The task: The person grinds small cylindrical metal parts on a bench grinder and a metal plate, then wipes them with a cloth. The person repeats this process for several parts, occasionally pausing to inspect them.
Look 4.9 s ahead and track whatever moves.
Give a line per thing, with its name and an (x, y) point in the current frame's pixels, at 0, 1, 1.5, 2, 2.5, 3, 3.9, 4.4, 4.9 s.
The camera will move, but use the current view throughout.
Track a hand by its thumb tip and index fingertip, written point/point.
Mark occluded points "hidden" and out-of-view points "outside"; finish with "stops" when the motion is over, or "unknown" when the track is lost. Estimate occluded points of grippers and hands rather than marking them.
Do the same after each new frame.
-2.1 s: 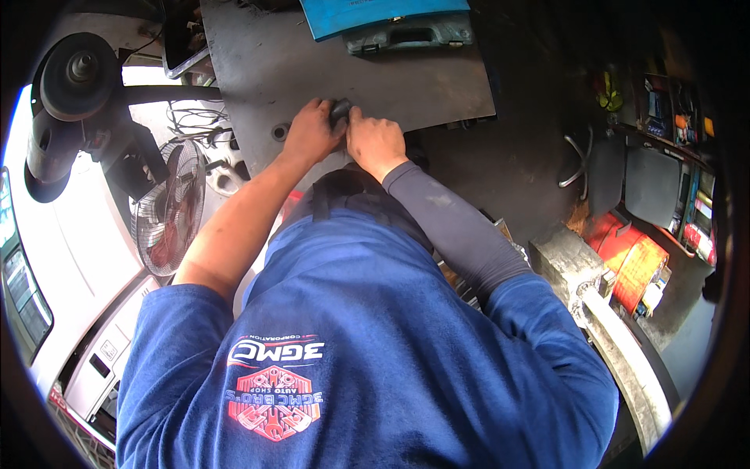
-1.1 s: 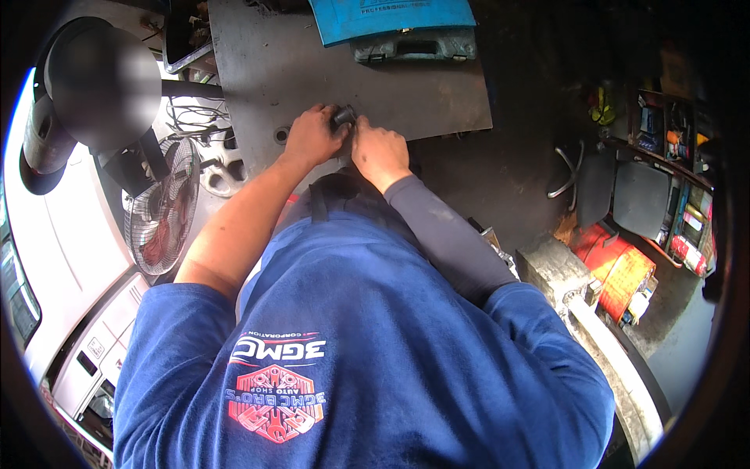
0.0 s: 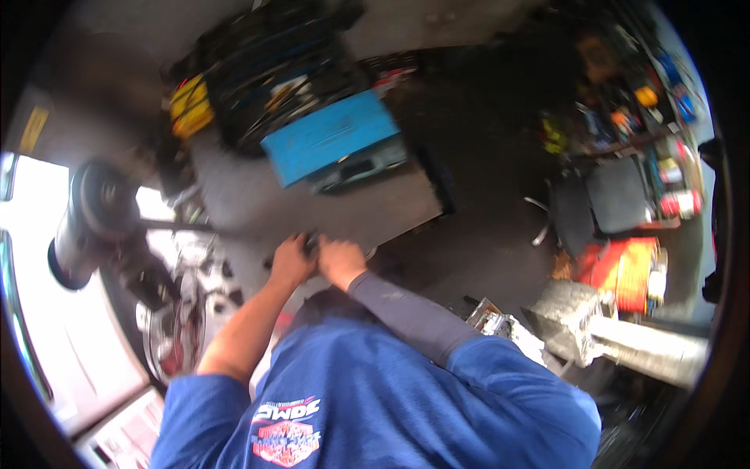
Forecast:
black cylindrical bushing: (311, 244) (313, 228) (302, 214) (319, 225) (314, 224) (313, 224) (315, 222) stops
left hand: (317, 250)/(307, 235) (321, 234)/(307, 222) (306, 237)/(304, 217) (322, 234)/(308, 225) (318, 235)/(304, 224) (320, 234)/(305, 225) (320, 231)/(306, 221) (323, 227)/(308, 220) (323, 225)/(307, 219)
right hand: (322, 253)/(326, 245) (330, 245)/(330, 227) (301, 226)/(308, 222) (331, 244)/(332, 234) (330, 238)/(328, 229) (326, 230)/(322, 219) (326, 222)/(323, 214) (341, 227)/(339, 217) (326, 219)/(327, 211)

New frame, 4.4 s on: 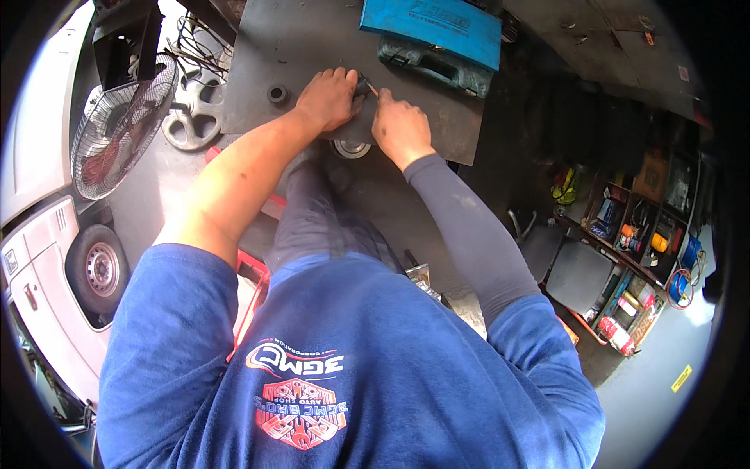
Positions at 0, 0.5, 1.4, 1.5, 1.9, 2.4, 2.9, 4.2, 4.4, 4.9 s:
black cylindrical bushing: (360, 89) (360, 92) (362, 89) (364, 89) (363, 91) (360, 92) (349, 81) hidden hidden (490, 243)
left hand: (359, 101)/(347, 84) (360, 99)/(347, 82) (362, 99)/(350, 79) (363, 101)/(351, 80) (362, 101)/(351, 81) (364, 103)/(351, 83) (353, 89)/(337, 72) (400, 141)/(429, 124) (470, 195)/(496, 185) (484, 246)/(501, 246)
right hand: (383, 113)/(385, 102) (372, 95)/(377, 89) (372, 91)/(379, 88) (378, 100)/(384, 97) (375, 97)/(381, 94) (372, 98)/(382, 92) (421, 179)/(442, 172) (378, 302)/(367, 300) (356, 316)/(344, 310) (301, 294)/(304, 291)

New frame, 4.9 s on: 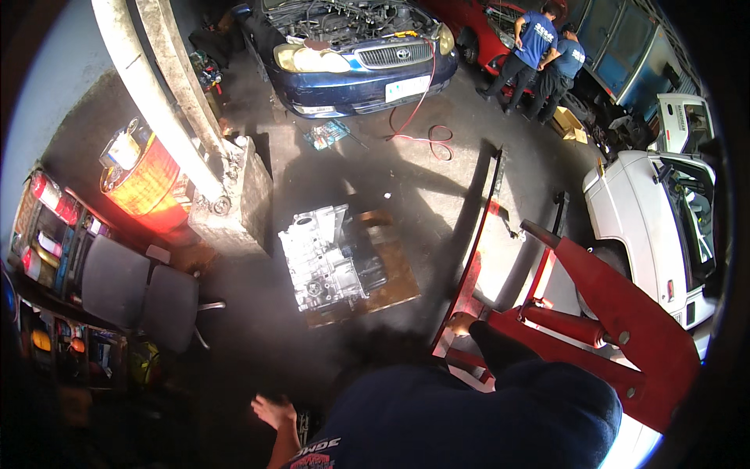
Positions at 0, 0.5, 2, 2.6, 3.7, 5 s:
black cylindrical bushing: (277, 401) (258, 363) hidden hidden (484, 348) outside
dirty white and maroon cloth: (315, 46) (315, 46) (315, 46) (312, 41) (389, 308) outside
left hand: (283, 398)/(261, 397) (268, 362)/(248, 362) (386, 280)/(381, 292) (390, 245)/(386, 262) (479, 338)/(481, 349) outside
right hand: (450, 331)/(446, 328) (467, 344)/(462, 340) (325, 67)/(327, 62) (318, 44)/(318, 45) (367, 305)/(371, 320) outside

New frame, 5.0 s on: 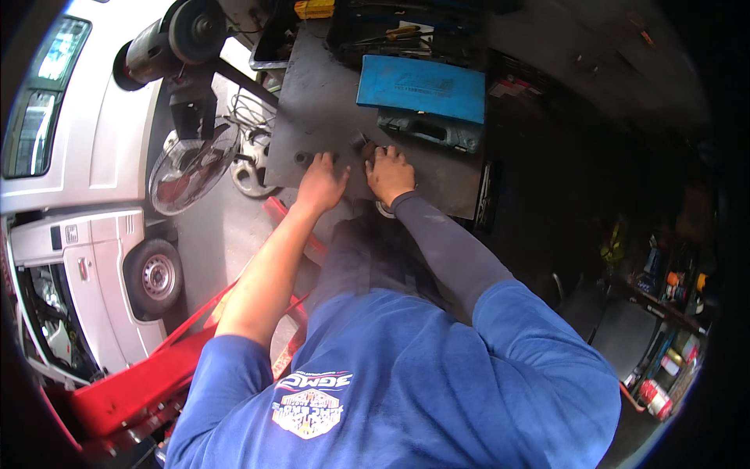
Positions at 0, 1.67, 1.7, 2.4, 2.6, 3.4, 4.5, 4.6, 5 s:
black cylindrical bushing: (332, 158) (379, 197) (379, 196) (378, 190) stops
thin metal blade: (363, 138) (379, 192) (378, 191) (379, 183) (377, 183) (378, 186) (381, 184) (376, 179) (377, 178)
dirty white and maroon cloth: (370, 154) (388, 208) (387, 207) (385, 200) (384, 200) (385, 202) (408, 248) (403, 241) (407, 240)
left hand: (346, 169)/(335, 155) (380, 195)/(369, 193) (379, 195)/(368, 193) (376, 185)/(368, 186) (377, 188)/(368, 188) (378, 187)/(368, 187) stops
right hand: (369, 165)/(380, 152) (393, 218)/(402, 214) (393, 218)/(401, 214) (390, 210)/(400, 206) (389, 208)/(398, 203) (390, 210)/(398, 205) (389, 212)/(403, 209) (382, 204)/(399, 204) (382, 203)/(401, 205)

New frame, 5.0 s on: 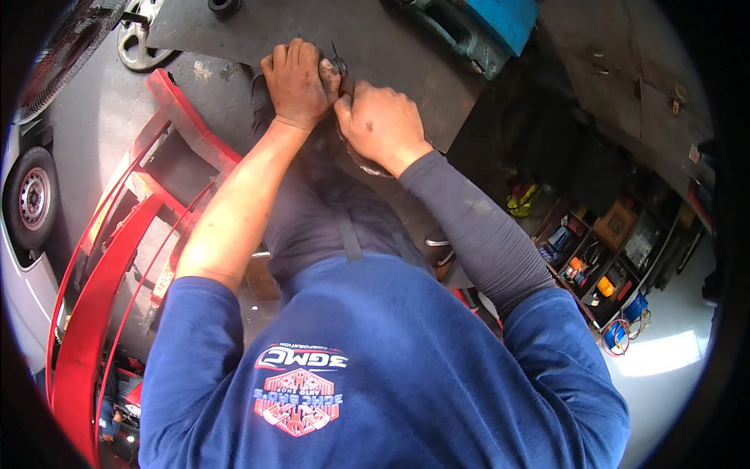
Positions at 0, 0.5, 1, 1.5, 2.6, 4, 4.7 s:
black cylindrical bushing: (335, 69) (328, 70) (332, 68) (334, 65) (331, 64) (327, 49) (331, 49)
thin metal blade: (337, 57) (328, 49) (333, 57) (333, 53) (332, 51) (325, 37) (336, 54)
dirty white and maroon cloth: (366, 164) (372, 157) (378, 151) (379, 146) (376, 135) (364, 120) (366, 134)
left hand: (330, 65)/(317, 58) (330, 83)/(313, 70) (332, 85)/(311, 70) (327, 84)/(316, 71) (322, 84)/(313, 65) (314, 69)/(308, 52) (312, 70)/(311, 50)
right hand: (336, 98)/(359, 105) (340, 84)/(354, 76) (349, 93)/(368, 91) (342, 90)/(363, 87) (341, 81)/(356, 86) (327, 68)/(342, 70) (332, 75)/(339, 75)

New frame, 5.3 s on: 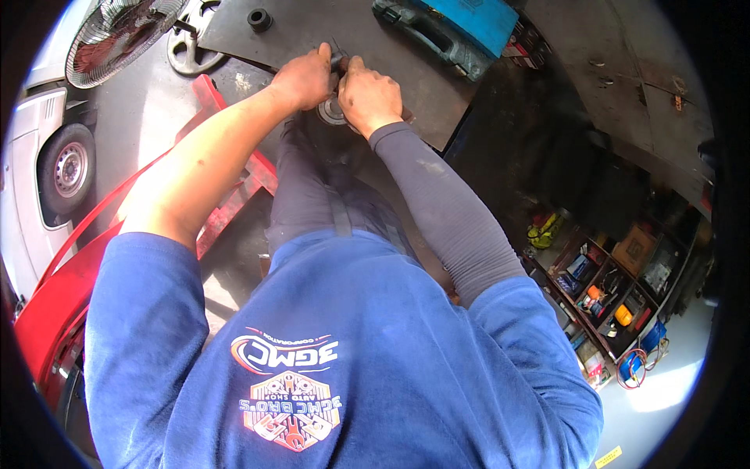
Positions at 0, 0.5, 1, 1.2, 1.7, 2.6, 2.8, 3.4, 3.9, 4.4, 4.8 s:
thin metal blade: (337, 50) (340, 49) (338, 47) (348, 62) (351, 68) (339, 47) (342, 51) (349, 65) (341, 43) (347, 59) (345, 43)
dirty white and maroon cloth: (404, 116) (359, 128) (358, 125) (361, 138) (362, 142) (360, 124) (358, 128) (358, 124) (358, 120) (354, 139) (351, 121)
left hand: (331, 75)/(321, 59) (338, 74)/(327, 60) (332, 74)/(323, 59) (336, 75)/(325, 59) (333, 74)/(325, 58) (340, 71)/(322, 57) (335, 58)/(317, 54) (334, 59)/(326, 57) (337, 55)/(330, 53) (335, 50)/(325, 48) (337, 49)/(328, 45)
right hand: (344, 79)/(355, 73) (345, 75)/(357, 72) (345, 72)/(356, 68) (349, 89)/(360, 83) (350, 95)/(362, 91) (351, 75)/(364, 69) (352, 79)/(361, 75) (352, 92)/(361, 91) (345, 70)/(356, 68) (352, 91)/(363, 89) (343, 71)/(356, 72)

